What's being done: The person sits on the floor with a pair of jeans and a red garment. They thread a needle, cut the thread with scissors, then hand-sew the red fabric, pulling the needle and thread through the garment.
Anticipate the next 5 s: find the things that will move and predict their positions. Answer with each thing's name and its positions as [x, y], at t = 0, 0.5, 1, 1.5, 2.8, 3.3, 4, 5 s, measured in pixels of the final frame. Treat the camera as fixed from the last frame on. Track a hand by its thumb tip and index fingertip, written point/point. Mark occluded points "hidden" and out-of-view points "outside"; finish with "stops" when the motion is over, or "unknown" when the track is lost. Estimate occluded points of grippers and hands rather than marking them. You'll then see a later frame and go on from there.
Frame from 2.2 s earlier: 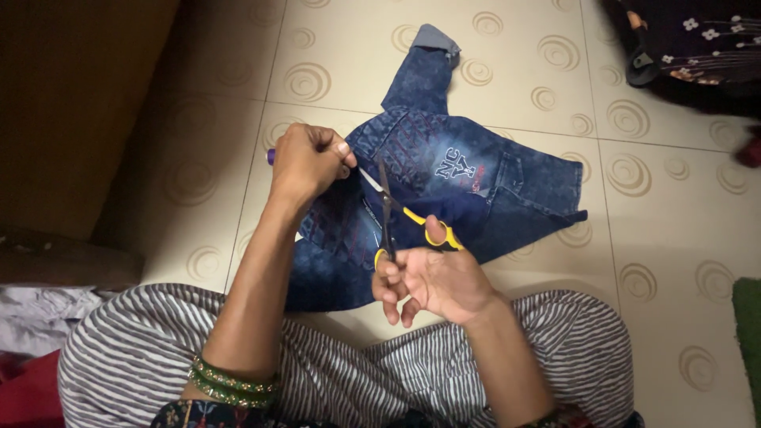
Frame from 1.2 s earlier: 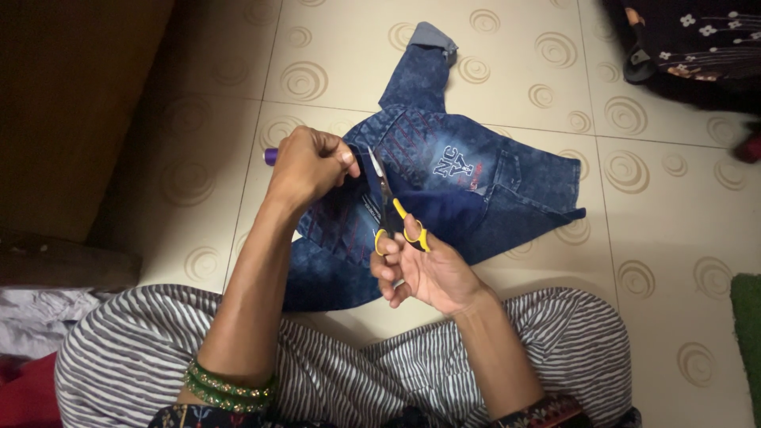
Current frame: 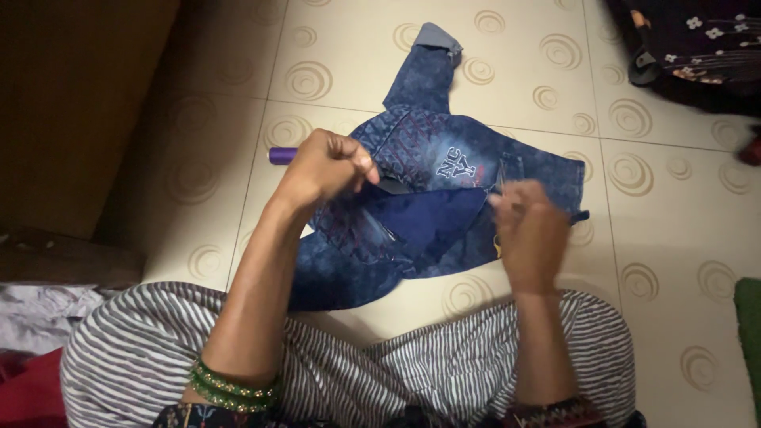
sewing needle with thread: hidden [400, 192] [420, 179] [431, 174] [423, 176] [436, 170] [424, 175] [420, 173]
left hand: [368, 161]/[373, 175] [386, 184]/[392, 196] [412, 174]/[409, 183] [405, 171]/[412, 175] [417, 169]/[412, 179] [426, 167]/[424, 172] [415, 165]/[418, 166] [414, 150]/[413, 166]
right hand: [495, 202]/[504, 198] [409, 193]/[405, 188] [437, 178]/[429, 176] [452, 168]/[456, 154] [434, 184]/[426, 187] [459, 163]/[452, 157] [430, 177]/[432, 172] [422, 187]/[411, 191]

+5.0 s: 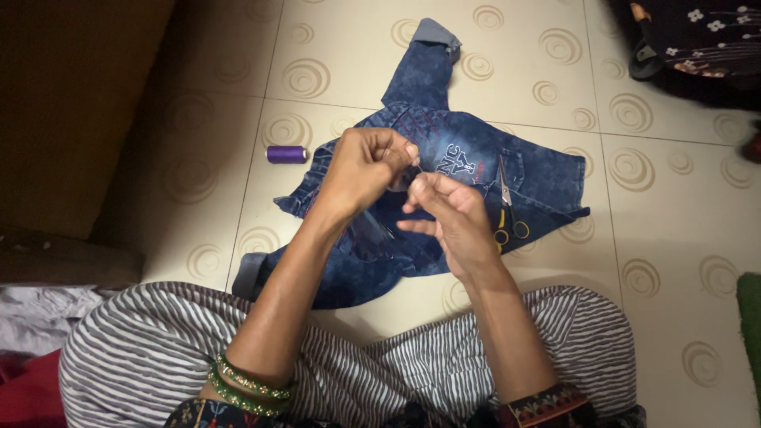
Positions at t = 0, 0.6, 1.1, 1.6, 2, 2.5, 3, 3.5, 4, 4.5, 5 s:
sewing needle with thread: [420, 170] hidden hidden [397, 169] [409, 160] [441, 181] [422, 172] [423, 171] [415, 179] stops
left hand: [413, 148]/[413, 163] [392, 138]/[393, 151] [393, 141]/[394, 154] [396, 144]/[399, 152] [384, 143]/[388, 152] [424, 185]/[428, 187] [410, 156]/[410, 167] [417, 170]/[417, 171] [412, 162]/[413, 169] [405, 160]/[410, 165] [409, 157]/[406, 167]
right hand: [421, 184]/[411, 188] [513, 406]/[458, 410] [448, 219]/[443, 197] [405, 195]/[400, 190] [440, 179]/[429, 179] [463, 165]/[455, 155] [428, 185]/[420, 183] [431, 176]/[428, 167] [419, 191]/[414, 185] stops

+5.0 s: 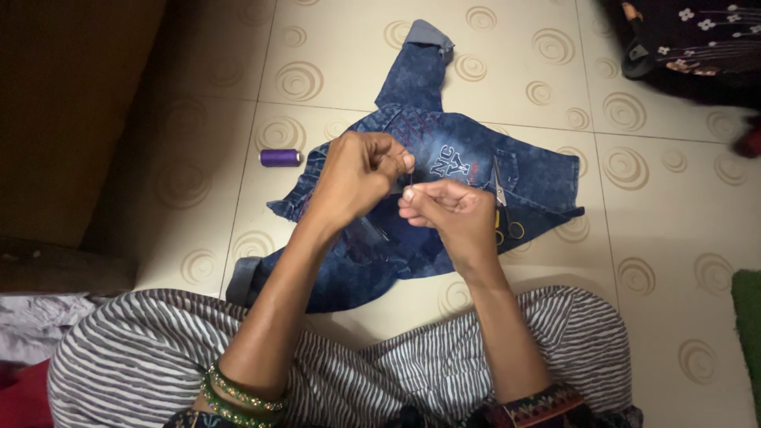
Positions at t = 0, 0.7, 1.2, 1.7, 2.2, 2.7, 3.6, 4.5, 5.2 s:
sewing needle with thread: [410, 178] [417, 175] [426, 170] [429, 175] [406, 172] [400, 179] [389, 173] [339, 154] [343, 112]
left hand: [405, 159]/[402, 168] [408, 158]/[405, 169] [416, 162]/[409, 177] [422, 165]/[418, 175] [404, 142]/[405, 162] [393, 146]/[393, 160] [382, 129]/[383, 149] [315, 135]/[321, 132] [311, 84]/[302, 94]
right hand: [415, 194]/[409, 189] [420, 190]/[419, 190] [443, 172]/[428, 197] [447, 168]/[435, 185] [412, 185]/[404, 188] [413, 189]/[403, 199] [409, 184]/[402, 196] [520, 176]/[515, 179] [472, 195]/[470, 202]

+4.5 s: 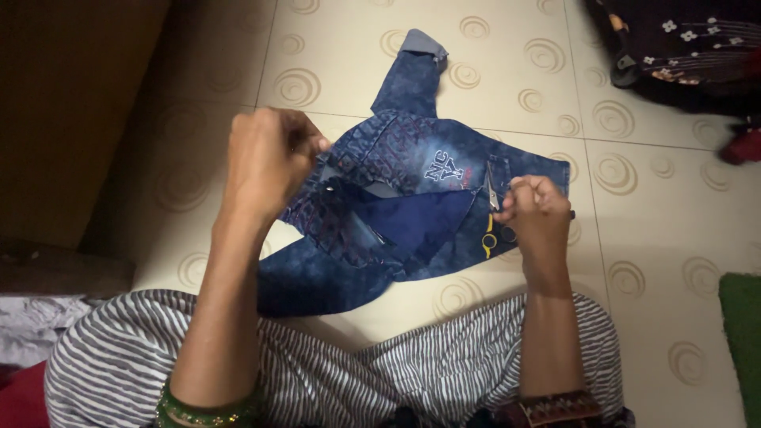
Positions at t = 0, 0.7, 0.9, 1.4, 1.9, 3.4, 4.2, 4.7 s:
red garment: [24, 401] [24, 401] [24, 401] [24, 401] [24, 401] [57, 409] [14, 338] [249, 246]
sewing needle with thread: [337, 159] [340, 119] [349, 116] [415, 178] [423, 188] hidden hidden hidden
left hand: [312, 141]/[319, 137] [309, 91]/[299, 100] [326, 97]/[316, 101] [408, 179]/[405, 148] [397, 181]/[399, 174] outside [286, 162]/[273, 117] [417, 223]/[426, 150]
right hand: [515, 182]/[510, 185] [468, 201]/[466, 208] [455, 210]/[457, 213] [428, 185]/[418, 178] [440, 181]/[432, 185] outside [383, 178]/[376, 157] [551, 134]/[542, 133]

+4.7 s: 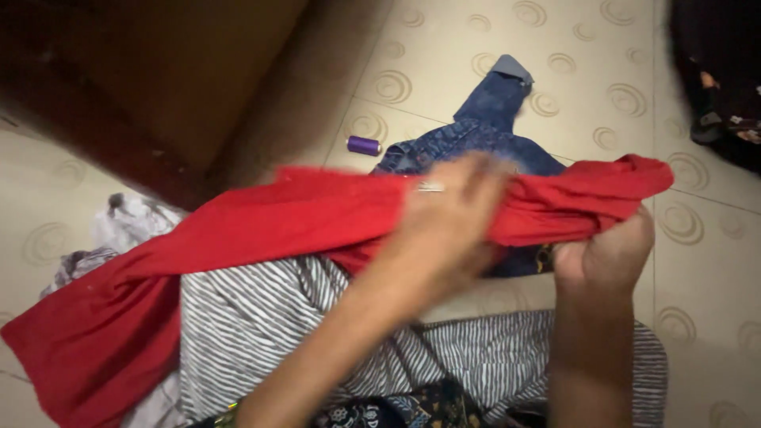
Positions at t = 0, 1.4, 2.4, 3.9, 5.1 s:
red garment: [309, 220] [382, 220] [402, 234] [412, 228] [374, 228]
left hand: [464, 236]/[490, 167] [474, 228]/[474, 212] [429, 178]/[410, 194] [436, 174]/[433, 180] [444, 207]/[439, 218]
right hand: [614, 180]/[605, 177] [567, 195]/[558, 188] [576, 220]/[570, 219] [591, 206]/[593, 210] [492, 212]/[503, 186]

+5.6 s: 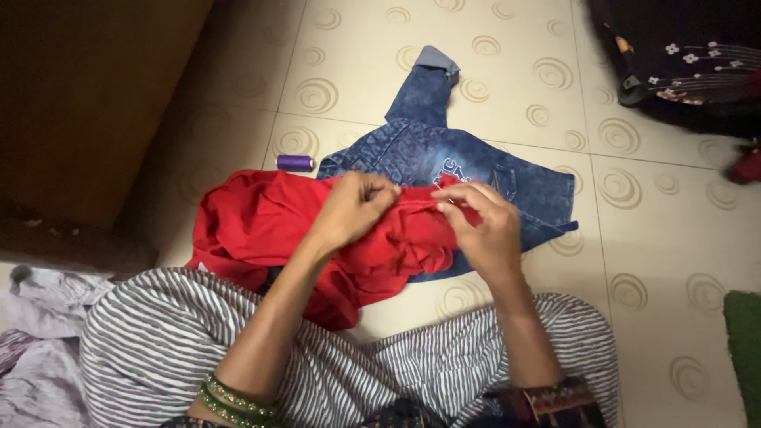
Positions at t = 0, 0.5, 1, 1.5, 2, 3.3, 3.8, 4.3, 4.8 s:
left hand: [392, 189]/[390, 203] [389, 173]/[396, 182] [402, 183]/[405, 188] [398, 181]/[405, 183] [391, 182]/[401, 179] [378, 189]/[367, 189] [390, 198]/[384, 193] [397, 186]/[399, 184] [367, 198]/[363, 195]
right hand: [440, 205]/[438, 193] [463, 195]/[455, 192] [470, 174]/[469, 162] [428, 204]/[420, 175] [479, 175]/[485, 162] [484, 178]/[499, 164] [457, 173]/[459, 166] [438, 186]/[438, 186] [482, 181]/[478, 179]

